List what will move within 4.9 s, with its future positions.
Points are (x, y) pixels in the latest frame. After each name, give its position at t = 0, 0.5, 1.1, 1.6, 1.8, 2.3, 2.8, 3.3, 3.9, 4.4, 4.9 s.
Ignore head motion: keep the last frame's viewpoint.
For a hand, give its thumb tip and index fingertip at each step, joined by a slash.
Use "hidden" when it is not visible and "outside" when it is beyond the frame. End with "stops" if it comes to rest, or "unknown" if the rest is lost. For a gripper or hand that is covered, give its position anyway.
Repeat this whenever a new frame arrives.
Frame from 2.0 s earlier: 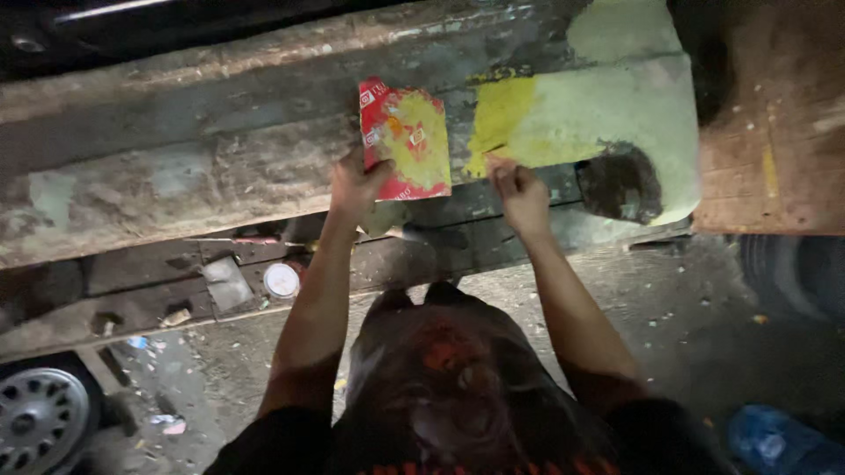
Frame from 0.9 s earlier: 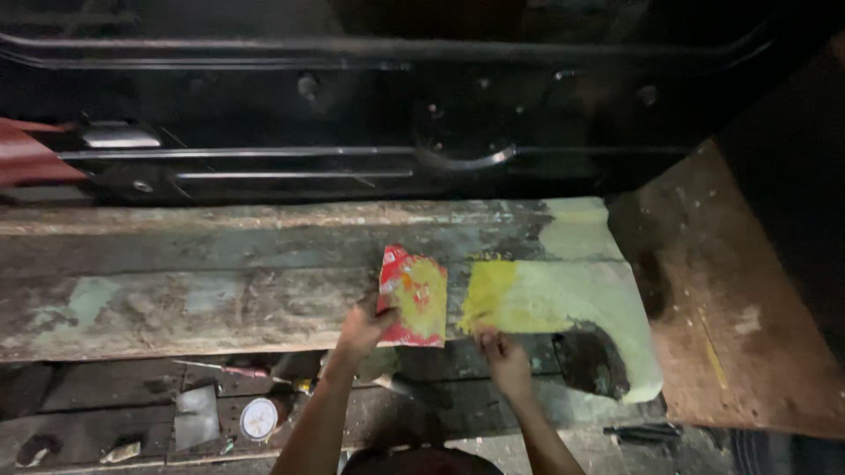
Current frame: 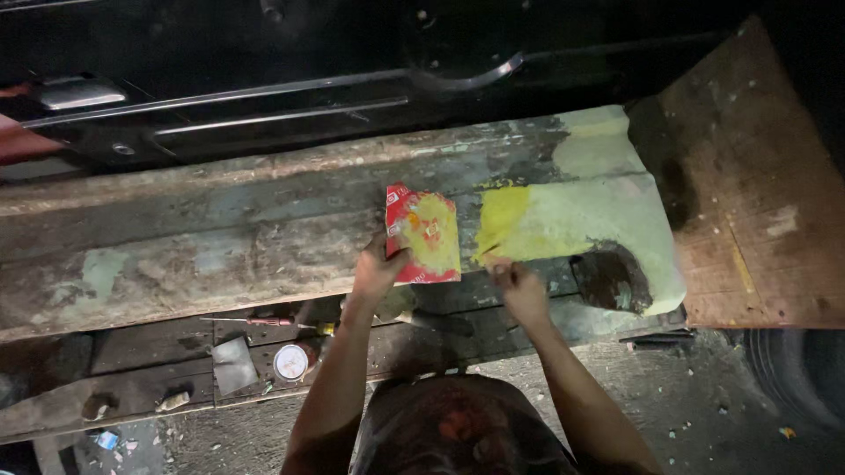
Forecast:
red mixing card smeared with yellow putty: (422, 236) (422, 236) (421, 237) (422, 237) (423, 239) (422, 236) (421, 237) (422, 235) (422, 240) (360, 282) (199, 371)
small putty spreader: (496, 263) (505, 258) (489, 258) (510, 256) (503, 260) (510, 256) (514, 249) (494, 256) (516, 254) (452, 290) (307, 362)
left hand: (410, 249)/(403, 229) (411, 249)/(405, 229) (411, 250)/(399, 229) (410, 253)/(399, 232) (411, 253)/(401, 231) (412, 252)/(404, 232) (413, 249)/(404, 229) (412, 250)/(406, 230) (411, 256)/(406, 235) (339, 299)/(336, 282) (168, 395)/(174, 379)
right hand: (496, 256)/(502, 264) (500, 251)/(504, 265) (494, 256)/(496, 259) (507, 255)/(513, 271) (500, 259)/(505, 262) (507, 249)/(509, 261) (507, 250)/(508, 258) (496, 254)/(496, 264) (506, 249)/(507, 258) (454, 286)/(457, 294) (307, 361)/(308, 357)

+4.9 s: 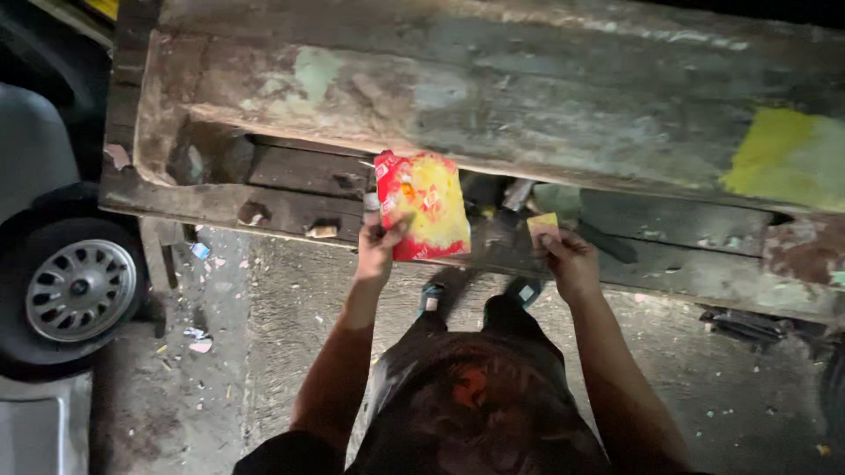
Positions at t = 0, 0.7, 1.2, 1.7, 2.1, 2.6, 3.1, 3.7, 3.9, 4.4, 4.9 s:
red mixing card smeared with yellow putty: (422, 205) (389, 227) (399, 228) stops
small putty spreader: (544, 230) (466, 238) (458, 235) (455, 235) (449, 234) hidden hidden (463, 216) stops
round white can lid: (450, 229) (450, 229) (450, 229) (450, 229) (450, 229) (446, 229) (447, 231) (458, 242) (460, 244) (464, 239) (487, 232)
left hand: (408, 216)/(410, 204) (374, 217)/(375, 212) (384, 217)/(384, 213) (382, 236)/(359, 201) (389, 240)/(369, 203) (436, 248)/(426, 199) (440, 246)/(440, 201) (443, 266)/(457, 216) (445, 272)/(465, 226) (453, 268)/(462, 217) (454, 259)/(452, 206)
right hand: (541, 229)/(541, 226) (468, 233)/(471, 230) (464, 225)/(464, 221) (463, 224)/(464, 216) (448, 224)/(464, 208) (413, 245)/(427, 189) (411, 238)/(428, 189) (429, 264)/(445, 212) (433, 267)/(450, 214) (441, 265)/(457, 210) (457, 251)/(478, 203)

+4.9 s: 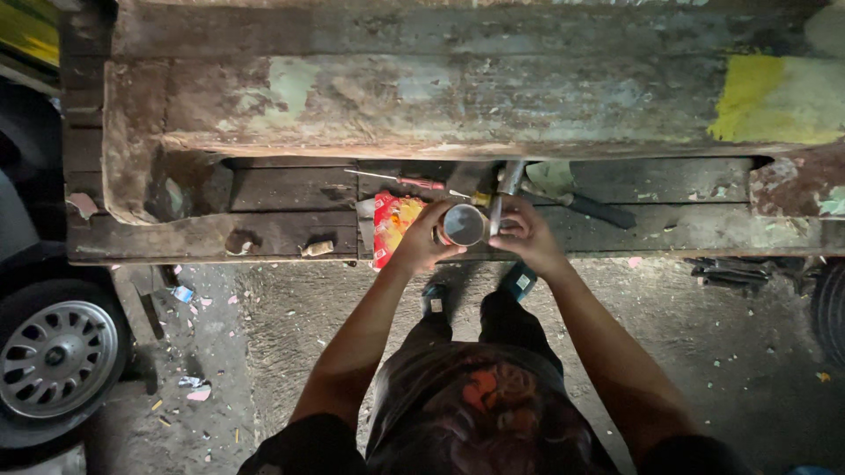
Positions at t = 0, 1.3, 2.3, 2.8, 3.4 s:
small putty spreader: (481, 201) (481, 201) (481, 201) (479, 208) (473, 216)
round white can lid: (496, 216) (517, 220) stops
left hand: (473, 248)/(462, 194) (467, 246)/(450, 202) (467, 249)/(441, 198) (398, 229)/(367, 208) (390, 218)/(384, 209)
right hand: (476, 239)/(488, 186) (499, 236)/(511, 192) (494, 233)/(508, 203) (473, 226)/(484, 197) (476, 216)/(482, 206)

